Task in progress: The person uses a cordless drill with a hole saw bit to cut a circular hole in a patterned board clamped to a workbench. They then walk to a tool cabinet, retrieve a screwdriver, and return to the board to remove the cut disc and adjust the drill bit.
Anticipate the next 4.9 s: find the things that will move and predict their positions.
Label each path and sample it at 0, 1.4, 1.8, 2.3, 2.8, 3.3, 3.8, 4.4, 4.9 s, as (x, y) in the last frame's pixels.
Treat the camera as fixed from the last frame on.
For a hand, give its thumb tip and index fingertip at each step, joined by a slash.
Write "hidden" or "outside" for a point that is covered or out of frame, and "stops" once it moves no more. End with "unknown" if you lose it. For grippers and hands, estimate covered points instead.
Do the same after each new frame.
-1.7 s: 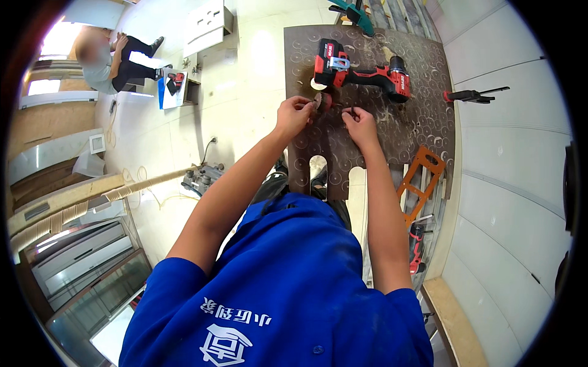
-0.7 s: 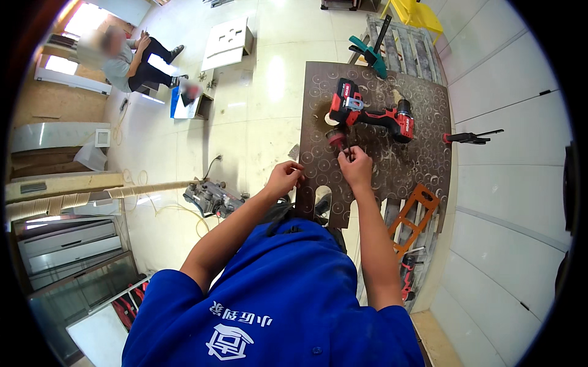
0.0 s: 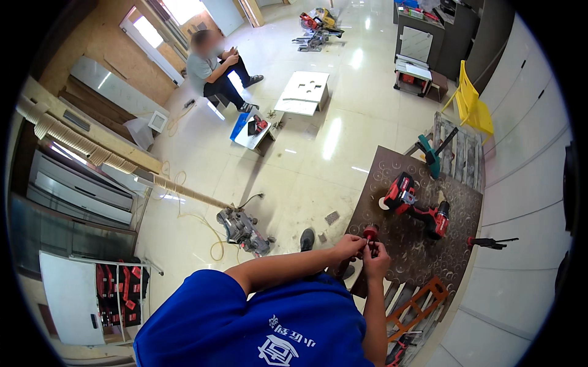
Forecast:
red hole saw bit: (370, 232) (360, 228) (357, 229) (360, 232) stops
black hex key: (373, 246) (380, 267) (380, 265) (380, 266) (376, 250) (376, 252) (379, 255) (375, 248) (358, 247)
left hand: (366, 241)/(367, 248) (348, 226)/(350, 226) (344, 230)/(345, 230) (351, 238)/(349, 235) (358, 231)/(358, 226) (350, 232)/(351, 226) (344, 228)/(344, 224) (356, 250)/(355, 247) (350, 259)/(348, 259)
right hand: (367, 245)/(371, 244) (376, 269)/(377, 265) (373, 268)/(374, 265) (377, 265)/(376, 263) (381, 250)/(377, 247) (379, 252)/(374, 248) (375, 257)/(376, 254) (369, 252)/(380, 242) (353, 249)/(359, 243)

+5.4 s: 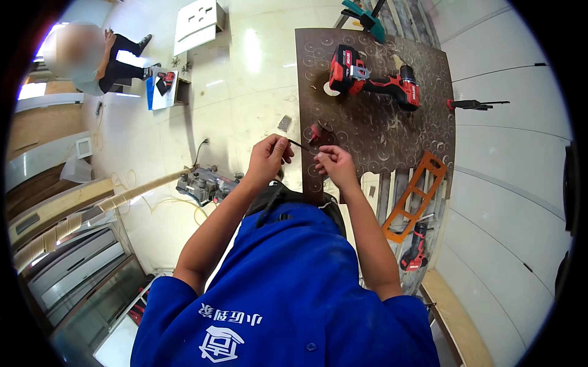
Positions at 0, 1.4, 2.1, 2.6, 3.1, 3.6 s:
black hex key: (298, 144) (299, 129) (303, 129) (304, 129) stops
left hand: (285, 138)/(289, 150) (283, 126)/(292, 132) (287, 126)/(297, 133) (289, 126)/(298, 133) stops
right hand: (319, 154)/(319, 148) (325, 137)/(335, 124) (332, 136)/(337, 117) (341, 143)/(347, 134) stops

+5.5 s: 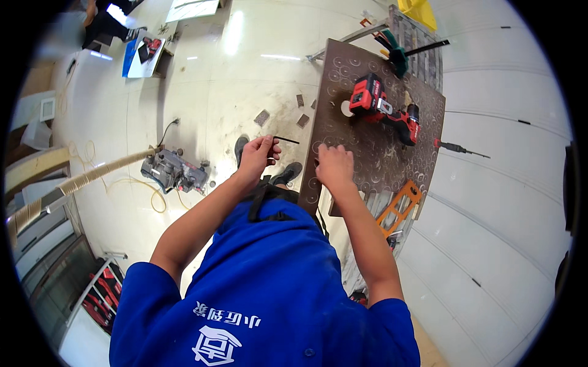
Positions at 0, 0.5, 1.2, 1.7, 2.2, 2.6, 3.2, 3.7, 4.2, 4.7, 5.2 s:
red hole saw bit: hidden (333, 157) (354, 171) (357, 170) (355, 164) (354, 163) (349, 166) (344, 158) (348, 159) (347, 163) (355, 165)
black hex key: (286, 139) (301, 141) (335, 156) (344, 165) (342, 159) (345, 157) (350, 158) (338, 158) (335, 150) (330, 155) (212, 101)
left hand: (270, 135)/(278, 142) (289, 135)/(296, 144) (324, 148)/(326, 157) (339, 162)/(336, 169) (346, 160)/(342, 164) (347, 159)/(343, 161) (351, 162)/(348, 159) (337, 160)/(339, 158) (332, 149)/(328, 147) (327, 155)/(323, 153) (211, 104)/(214, 108)
right hand: (321, 164)/(325, 156) (334, 160)/(341, 157) (349, 165)/(362, 157) (374, 168)/(383, 156) (373, 164)/(380, 151) (378, 159)/(381, 147) (380, 161)/(379, 151) (347, 160)/(357, 153) (351, 172)/(361, 166) (334, 172)/(352, 162) (343, 158)/(368, 152)

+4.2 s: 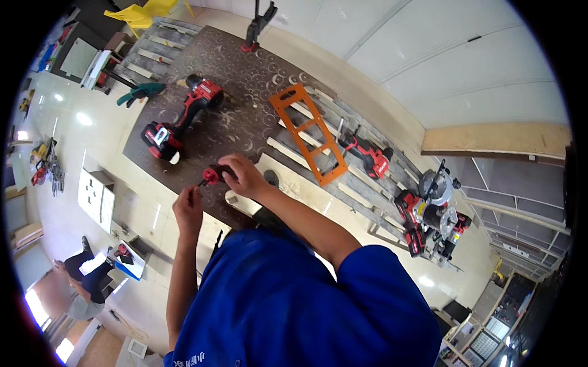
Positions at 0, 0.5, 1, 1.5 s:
black hex key: (200, 184) (203, 191) (151, 253) (105, 208)
left hand: (196, 189)/(197, 189) (201, 195)/(201, 196) (151, 255)/(155, 253) (107, 218)/(111, 218)
right hand: (225, 175)/(222, 163) (223, 189)/(214, 173) (200, 186)/(194, 167) (104, 208)/(104, 208)

